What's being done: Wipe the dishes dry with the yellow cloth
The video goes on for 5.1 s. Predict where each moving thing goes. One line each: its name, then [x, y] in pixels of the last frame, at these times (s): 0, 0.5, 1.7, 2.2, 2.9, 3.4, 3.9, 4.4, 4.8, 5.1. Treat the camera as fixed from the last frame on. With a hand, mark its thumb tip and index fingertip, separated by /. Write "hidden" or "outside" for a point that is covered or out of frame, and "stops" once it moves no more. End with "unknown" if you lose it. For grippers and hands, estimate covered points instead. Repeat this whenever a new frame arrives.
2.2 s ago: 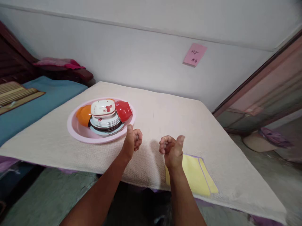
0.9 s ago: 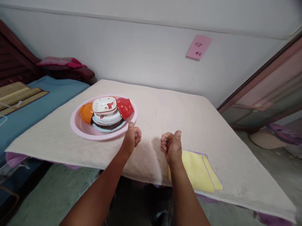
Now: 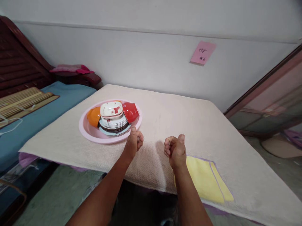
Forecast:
yellow cloth: [205, 180] [205, 180] [209, 179] [176, 155] [152, 145] [170, 150] [169, 153] [168, 154] [169, 153] [180, 150]
small white dish with red pattern: [111, 109] [111, 109] [111, 109] [111, 109] [111, 109] [111, 109] [111, 109] [109, 108] [97, 94] [145, 130]
left hand: [132, 126]/[142, 140] [130, 127]/[139, 140] [160, 155]/[158, 158] [182, 164]/[179, 150] [155, 146]/[157, 151] [109, 113]/[107, 117] [108, 110]/[99, 113] [104, 110]/[101, 111] [89, 96]/[90, 96] [136, 128]/[136, 124]
right hand: [183, 135]/[167, 144] [175, 134]/[161, 143] [183, 167]/[185, 159] [180, 152]/[178, 144] [154, 156]/[159, 140] [173, 148]/[173, 144] [173, 147]/[171, 142] [172, 148]/[169, 143] [174, 146]/[171, 142] [184, 146]/[182, 141]

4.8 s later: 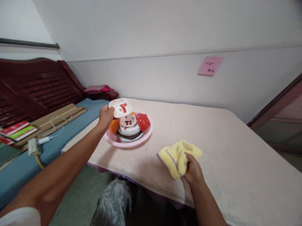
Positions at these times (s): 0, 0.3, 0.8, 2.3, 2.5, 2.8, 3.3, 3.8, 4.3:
yellow cloth: [178, 158] [188, 156] [208, 146] [173, 155] [167, 156] [168, 155] [175, 157] [175, 161] [180, 162]
small white dish with red pattern: [120, 108] [155, 136] [171, 143] hidden [169, 146] [165, 148] [167, 154] [166, 151] [167, 150]
left hand: [115, 110]/[115, 109] [148, 134]/[148, 131] [166, 141]/[169, 139] unknown
right hand: [184, 153]/[181, 149] [195, 154]/[192, 149] [202, 156]/[207, 151] [169, 157]/[169, 154] [165, 160]/[164, 154] [175, 163]/[168, 156] [174, 156]/[173, 153] [173, 151]/[173, 150] [181, 152]/[179, 151]

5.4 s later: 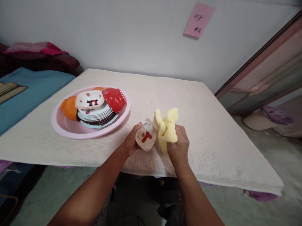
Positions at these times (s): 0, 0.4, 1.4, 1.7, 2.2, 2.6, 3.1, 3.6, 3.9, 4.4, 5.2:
yellow cloth: [166, 129] [156, 133] [177, 134] [152, 133] [153, 149] [172, 128] [158, 149] [164, 144] [174, 149] [189, 153] [187, 153]
small white dish with red pattern: [146, 136] [144, 136] [147, 134] [151, 145] [152, 129] [157, 130] [153, 128] [149, 131] [149, 126] [171, 120] [193, 111]
left hand: [141, 124]/[151, 130] [140, 124]/[150, 130] [147, 134]/[150, 130] [152, 140]/[156, 134] [147, 130]/[146, 123] [151, 133]/[150, 129] [151, 131]/[152, 133] [146, 132]/[147, 133] [145, 130]/[145, 131] [168, 124]/[168, 125] [191, 115]/[189, 118]
right hand: [166, 134]/[163, 128] [161, 140]/[156, 133] [180, 134]/[181, 129] [159, 139]/[155, 128] [154, 135]/[152, 131] [166, 132]/[168, 129] [155, 142]/[152, 135] [166, 140]/[160, 132] [182, 144]/[174, 136] [199, 149]/[192, 142] [194, 147]/[188, 141]

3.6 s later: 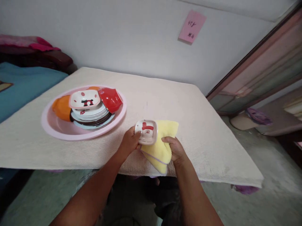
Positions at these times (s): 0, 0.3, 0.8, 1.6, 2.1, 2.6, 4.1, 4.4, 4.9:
yellow cloth: [160, 144] [170, 149] [184, 153] [182, 152] [164, 154] [153, 152] [146, 132] [147, 131] [156, 132]
small white dish with red pattern: [146, 132] [146, 126] [167, 121] [187, 112] stops
small pink-rimmed cartoon dish: [84, 100] [84, 100] [84, 100] [84, 100] [84, 100] [86, 100] [141, 120] [140, 122] [148, 127]
left hand: [144, 132]/[144, 134] [142, 130]/[142, 132] [164, 124]/[164, 126] [186, 116]/[184, 119] [119, 117]/[117, 122] [82, 105]/[75, 107] [142, 121]/[141, 119] [141, 123]/[142, 119] [149, 129]/[151, 123]
right hand: [163, 140]/[157, 132] [178, 144]/[170, 137] [193, 149]/[186, 142] [189, 146]/[183, 141] [167, 144]/[162, 139] [154, 142]/[151, 137] [146, 143]/[142, 135] [149, 138]/[146, 135] [155, 135]/[154, 133]

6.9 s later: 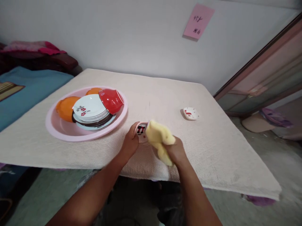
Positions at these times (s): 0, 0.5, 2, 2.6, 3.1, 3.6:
yellow cloth: [160, 139] [156, 129] [166, 131] [174, 131] [163, 156] [166, 162]
small pink-rimmed cartoon dish: [142, 132] [147, 137] [155, 141] [156, 140] [164, 121] [200, 111]
left hand: [138, 135]/[142, 124] [142, 136]/[148, 128] [152, 138]/[151, 141] [149, 137]/[148, 141] [158, 124]/[156, 125] [196, 113]/[193, 112]
right hand: [162, 140]/[161, 139] [157, 137]/[157, 128] [165, 133]/[158, 133] [175, 135]/[173, 130] [167, 148]/[165, 147] [168, 149]/[165, 147]

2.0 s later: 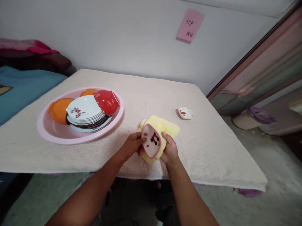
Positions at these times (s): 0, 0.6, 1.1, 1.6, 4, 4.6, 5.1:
yellow cloth: [162, 131] [170, 130] [160, 156] [163, 161] hidden [159, 156] [156, 156]
small pink-rimmed cartoon dish: [151, 141] [153, 140] [160, 121] [195, 110] [191, 111] stops
left hand: [148, 138]/[148, 141] [146, 137]/[145, 141] [154, 124]/[152, 126] [191, 112]/[188, 111] [187, 109]/[183, 112] [127, 111]/[132, 106] [84, 101]/[111, 94]
right hand: [161, 133]/[155, 133] [171, 134]/[169, 130] [164, 148]/[161, 147] [165, 149]/[161, 147] unknown

